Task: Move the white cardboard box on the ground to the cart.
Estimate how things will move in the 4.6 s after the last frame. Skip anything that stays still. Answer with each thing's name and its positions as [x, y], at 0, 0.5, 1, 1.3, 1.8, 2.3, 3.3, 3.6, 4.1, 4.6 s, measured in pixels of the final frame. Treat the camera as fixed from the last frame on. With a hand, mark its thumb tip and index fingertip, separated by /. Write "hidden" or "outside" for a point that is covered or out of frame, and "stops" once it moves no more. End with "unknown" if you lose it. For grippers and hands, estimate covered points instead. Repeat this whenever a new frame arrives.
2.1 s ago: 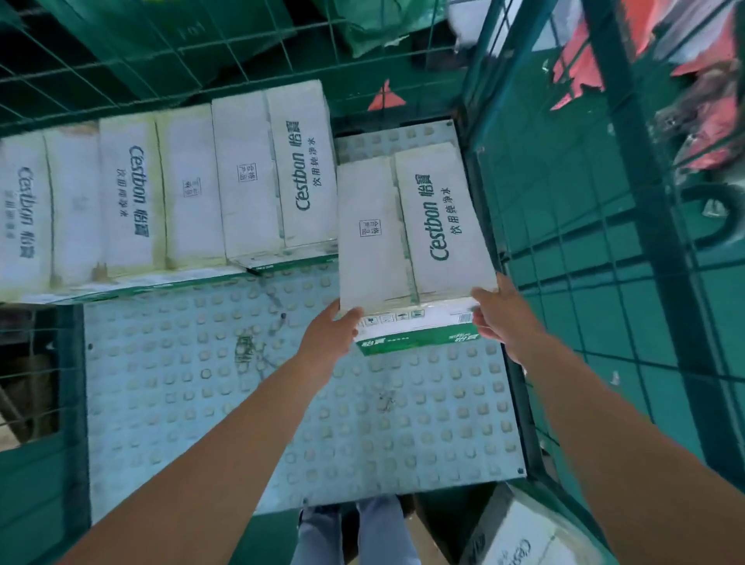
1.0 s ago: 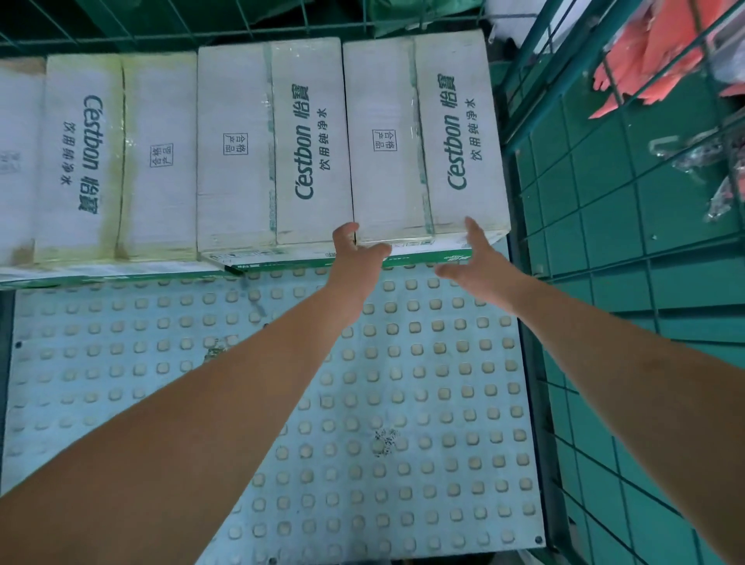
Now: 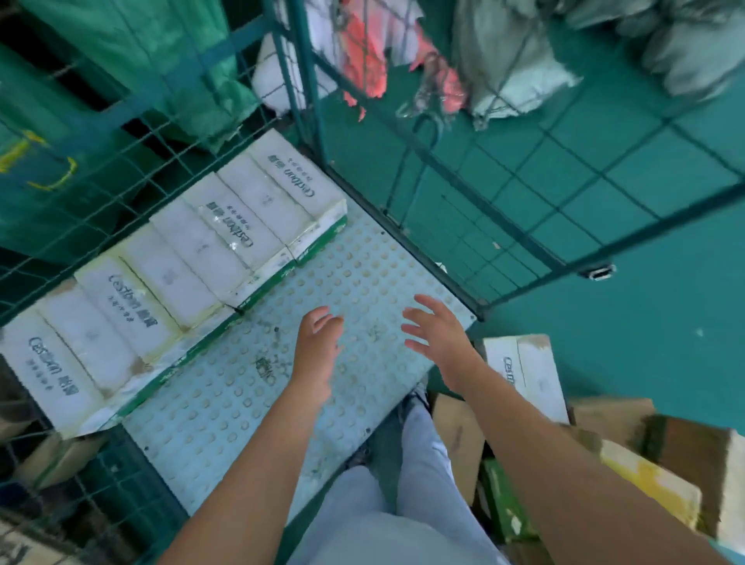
white Cestbon box with torn corner: [526, 375] [526, 375] [526, 375] [526, 375] [526, 375] [526, 375] [519, 385] [513, 392] [531, 407] [546, 390]
left hand: [340, 319]/[333, 309] [497, 401]/[491, 385] [664, 448]/[652, 436] [691, 452]/[671, 437] [649, 435]/[638, 427] [564, 389]/[557, 385] [514, 353]/[498, 340] [521, 351]/[512, 341] [545, 352]/[530, 341] [528, 333]/[503, 324]
right hand: [406, 313]/[412, 300] [565, 447]/[565, 433] [691, 500]/[677, 488] [714, 517]/[698, 504] [668, 501]/[663, 497] [570, 456]/[563, 454] [522, 434]/[519, 440] [547, 443]/[538, 457] [588, 479]/[575, 495] [664, 459]/[653, 482]

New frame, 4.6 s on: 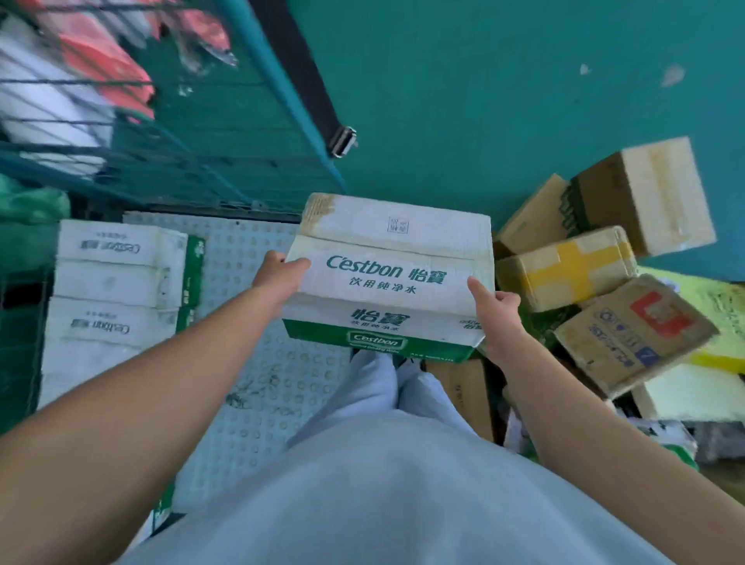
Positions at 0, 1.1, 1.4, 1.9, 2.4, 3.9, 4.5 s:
white Cestbon box with torn corner: [390, 275] [194, 324] [193, 374] [176, 453] [168, 491] [67, 477] [74, 485]
left hand: [305, 258]/[292, 262] [19, 424]/[23, 444] [33, 516]/[42, 536] outside outside outside outside
right hand: [472, 276]/[491, 294] [146, 267]/[209, 244] [104, 316]/[162, 280] [8, 488]/[48, 426] outside [24, 562]/[43, 542] outside/[59, 560]

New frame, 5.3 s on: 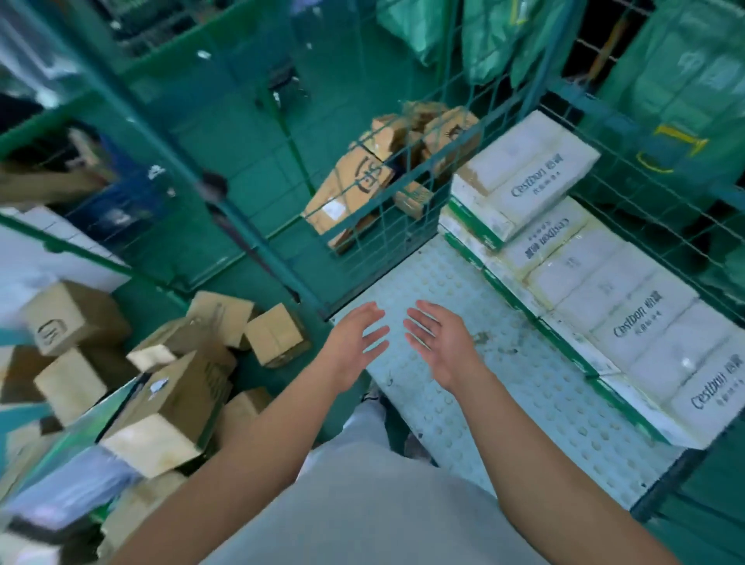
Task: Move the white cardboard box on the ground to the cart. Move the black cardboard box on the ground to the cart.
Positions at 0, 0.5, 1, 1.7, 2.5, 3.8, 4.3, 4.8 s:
black and green office paper box: [70, 466] [70, 466] [70, 466] [70, 466] [70, 466] [61, 450] [13, 458] outside
left hand: [379, 309]/[379, 305] [234, 379]/[237, 370] [103, 395]/[110, 389] [21, 483]/[24, 480] [63, 447]/[70, 449] [39, 473]/[62, 489] outside outside
right hand: [421, 306]/[412, 306] [268, 355]/[267, 356] [134, 362]/[138, 368] [29, 419]/[35, 428] [87, 398]/[95, 401] [92, 396]/[103, 387] outside outside

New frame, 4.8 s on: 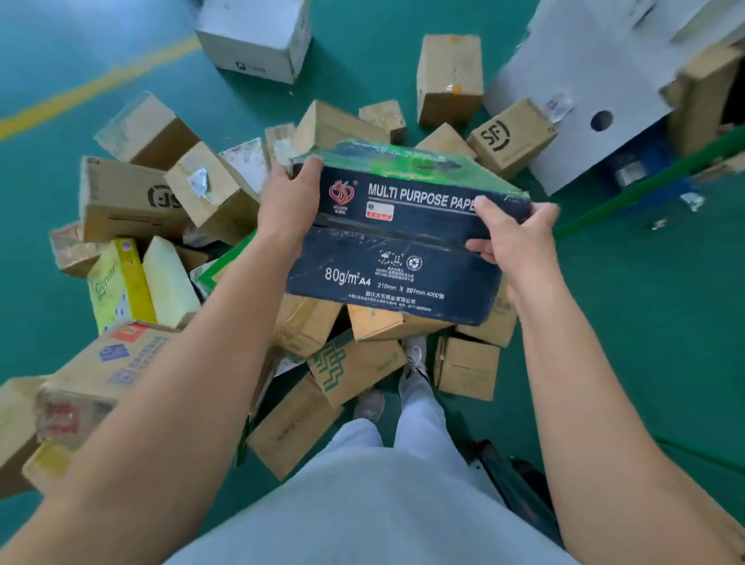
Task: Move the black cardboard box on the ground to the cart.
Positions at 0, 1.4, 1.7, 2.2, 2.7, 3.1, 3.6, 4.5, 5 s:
black and green office paper box: [402, 233] outside outside outside outside outside outside outside outside
left hand: [317, 155]/[313, 171] outside/[485, 523] outside outside outside outside outside outside outside
right hand: [483, 190]/[516, 205] outside outside outside outside outside outside outside outside

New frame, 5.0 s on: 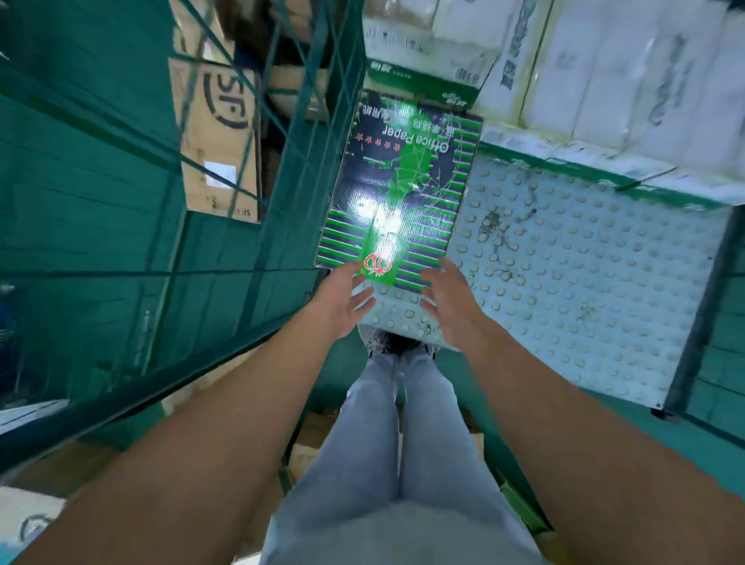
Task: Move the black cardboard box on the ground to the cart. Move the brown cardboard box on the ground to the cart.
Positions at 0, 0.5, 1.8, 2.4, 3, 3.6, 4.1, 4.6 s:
left hand: [363, 263]/[367, 267] [344, 310]/[349, 305] outside outside outside outside outside outside/[388, 558]
right hand: [416, 274]/[433, 259] [410, 307]/[410, 288] outside outside outside outside outside outside

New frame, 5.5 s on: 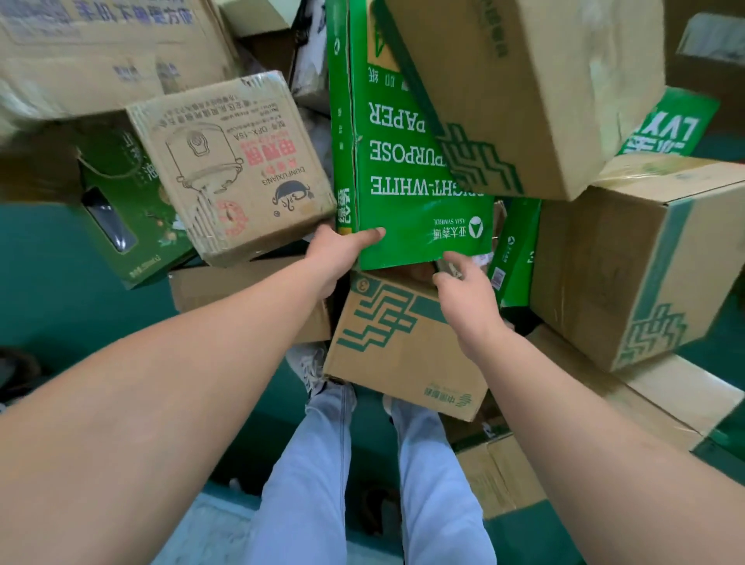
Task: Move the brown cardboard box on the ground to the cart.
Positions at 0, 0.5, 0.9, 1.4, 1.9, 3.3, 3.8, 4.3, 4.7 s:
green LVXI A4 paper box: [410, 151] [380, 143] [292, 164] [399, 117] [603, 153] [513, 179] stops
left hand: [384, 226]/[340, 232] [308, 151]/[245, 201] unknown
right hand: [445, 274]/[451, 249] [529, 350]/[532, 320] unknown

